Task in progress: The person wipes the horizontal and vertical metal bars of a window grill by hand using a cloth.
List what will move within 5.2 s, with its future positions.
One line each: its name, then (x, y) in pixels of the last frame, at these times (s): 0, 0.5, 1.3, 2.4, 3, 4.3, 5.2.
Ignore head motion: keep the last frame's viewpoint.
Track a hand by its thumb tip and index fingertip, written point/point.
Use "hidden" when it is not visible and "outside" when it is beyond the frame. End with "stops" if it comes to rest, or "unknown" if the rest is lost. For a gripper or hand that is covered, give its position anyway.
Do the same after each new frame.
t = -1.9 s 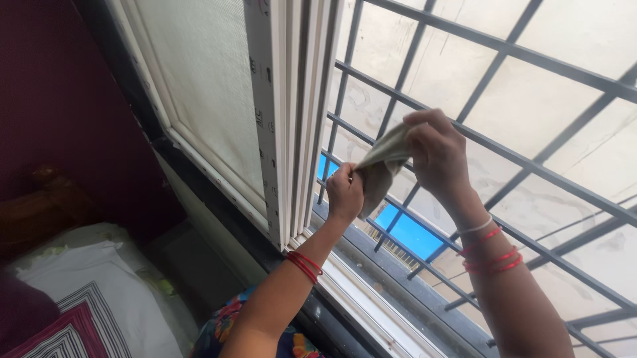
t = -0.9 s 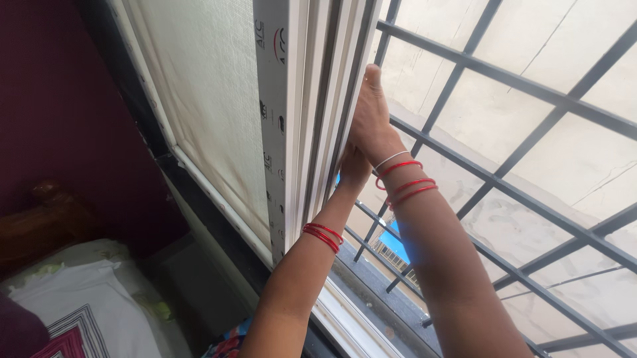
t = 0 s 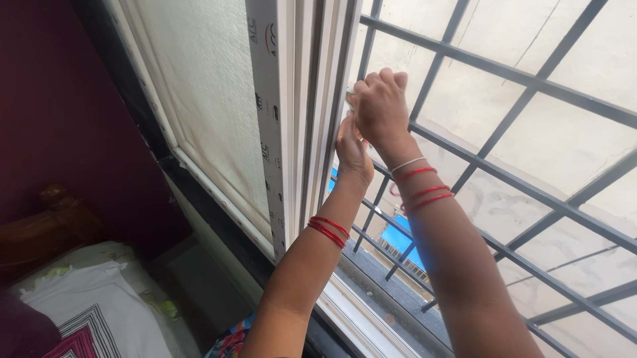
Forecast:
pale green cleaning cloth: (351, 99) (379, 117) (406, 124) (462, 165) (434, 52) (420, 116) (508, 110)
left hand: (347, 111)/(364, 108) (384, 129)/(393, 118) (403, 130)/(420, 128) (448, 176)/(430, 159) (429, 61)/(420, 36) (407, 128)/(407, 125) (515, 127)/(492, 83)
right hand: (351, 100)/(361, 101) (388, 127)/(390, 129) (414, 126)/(420, 118) (499, 162)/(502, 157) (453, 68)/(455, 44) (421, 134)/(429, 135) (548, 122)/(553, 126)

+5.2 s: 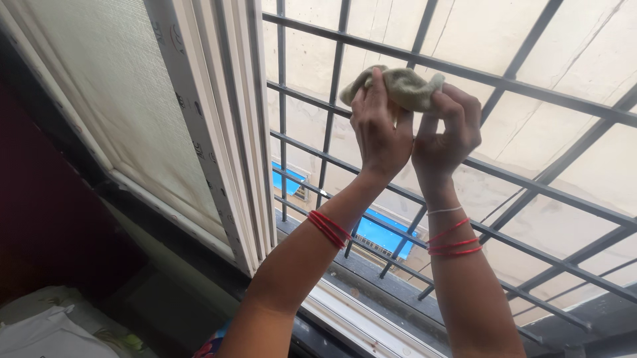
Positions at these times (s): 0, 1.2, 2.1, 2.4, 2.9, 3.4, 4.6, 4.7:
pale green cleaning cloth: (400, 88) (404, 72) (390, 108) (458, 112) (491, 78) (466, 108) (449, 122) (453, 130)
left hand: (412, 104)/(384, 67) (401, 83)/(403, 64) (388, 120)/(384, 112) (450, 121)/(447, 83) (484, 79)/(493, 73) (452, 116)/(454, 125) (438, 131)/(439, 125) (443, 139)/(449, 135)
right hand: (431, 95)/(433, 98) (416, 91)/(418, 73) (400, 118)/(402, 111) (464, 119)/(473, 126) (484, 105)/(505, 80) (489, 101)/(489, 97) (456, 142)/(468, 139) (460, 149)/(469, 148)

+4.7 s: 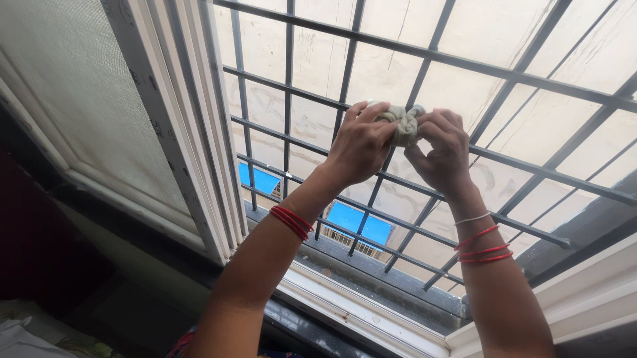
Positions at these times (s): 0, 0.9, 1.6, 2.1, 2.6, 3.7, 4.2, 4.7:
pale green cleaning cloth: (401, 124) (511, 103) (510, 114) (499, 135) (499, 150) (563, 170) (589, 171) (591, 203)
left hand: (394, 133)/(398, 129) (496, 96)/(505, 90) (494, 121)/(499, 110) (480, 146)/(480, 142) (478, 166)/(485, 152) (531, 178)/(531, 185) (557, 173)/(577, 165) (600, 234)/(616, 205)
right hand: (408, 141)/(415, 139) (516, 110)/(512, 106) (500, 127)/(496, 121) (494, 150)/(499, 152) (488, 171)/(489, 164) (557, 181)/(558, 193) (570, 178)/(577, 188) (575, 231)/(597, 228)

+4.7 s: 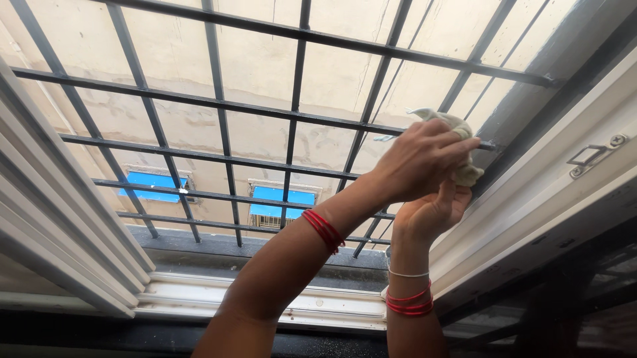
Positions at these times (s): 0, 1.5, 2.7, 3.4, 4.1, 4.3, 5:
pale green cleaning cloth: (457, 139) (428, 126) (285, 78) (298, 101) (160, 79) (152, 78) (198, 87)
left hand: (467, 165)/(475, 137) (429, 157)/(423, 149) (270, 124)/(268, 102) (280, 126)/(276, 99) (151, 101)/(137, 80) (151, 94)/(132, 75) (209, 112)/(193, 99)
right hand: (450, 170)/(464, 160) (447, 147)/(437, 143) (275, 104)/(285, 107) (303, 127)/(310, 108) (176, 91)/(178, 87) (159, 91)/(167, 89) (217, 106)/(222, 113)

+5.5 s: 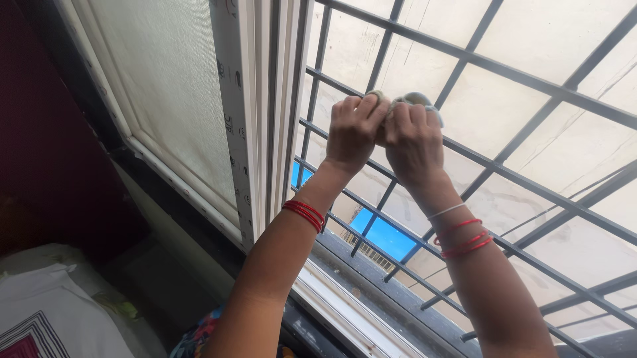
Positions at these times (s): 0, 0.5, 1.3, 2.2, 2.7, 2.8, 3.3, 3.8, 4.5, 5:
pale green cleaning cloth: (396, 105) (349, 87) (311, 95) (312, 117) (307, 88) (305, 89) (302, 102) (300, 113) (314, 127) (332, 131)
left hand: (385, 116)/(388, 99) (348, 102)/(346, 85) (322, 108)/(312, 93) (327, 140)/(301, 119) (307, 118)/(299, 96) (313, 120)/(296, 95) (315, 108)/(293, 109) (318, 118)/(304, 118) (297, 136)/(306, 127) (312, 153)/(325, 144)
right hand: (394, 123)/(397, 120) (351, 104)/(355, 104) (321, 104)/(327, 103) (320, 125)/(323, 127) (308, 103)/(309, 95) (307, 104)/(306, 96) (302, 117)/(313, 130) (300, 119)/(311, 132) (311, 135)/(323, 142) (321, 156)/(332, 154)

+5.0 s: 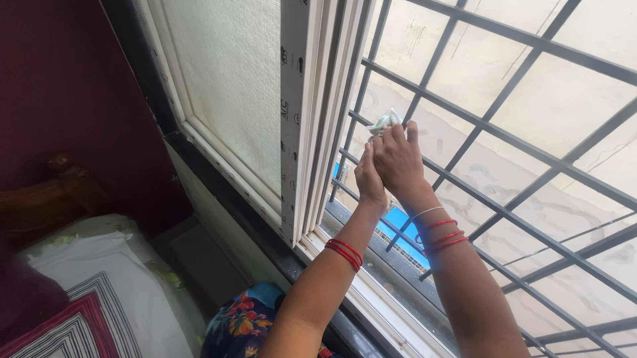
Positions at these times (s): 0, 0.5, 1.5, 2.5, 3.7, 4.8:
pale green cleaning cloth: (385, 123) (393, 130) (388, 187) (416, 108) (416, 107) (425, 180)
left hand: (364, 145)/(376, 136) (371, 145)/(389, 141) (361, 180)/(356, 177) (407, 98)/(411, 99) (407, 112)/(410, 98) (408, 125)/(413, 114)
right hand: (374, 147)/(384, 146) (382, 148)/(393, 152) (413, 176)/(421, 179) (420, 100)/(420, 96) (422, 114)/(421, 100) (443, 188)/(445, 182)

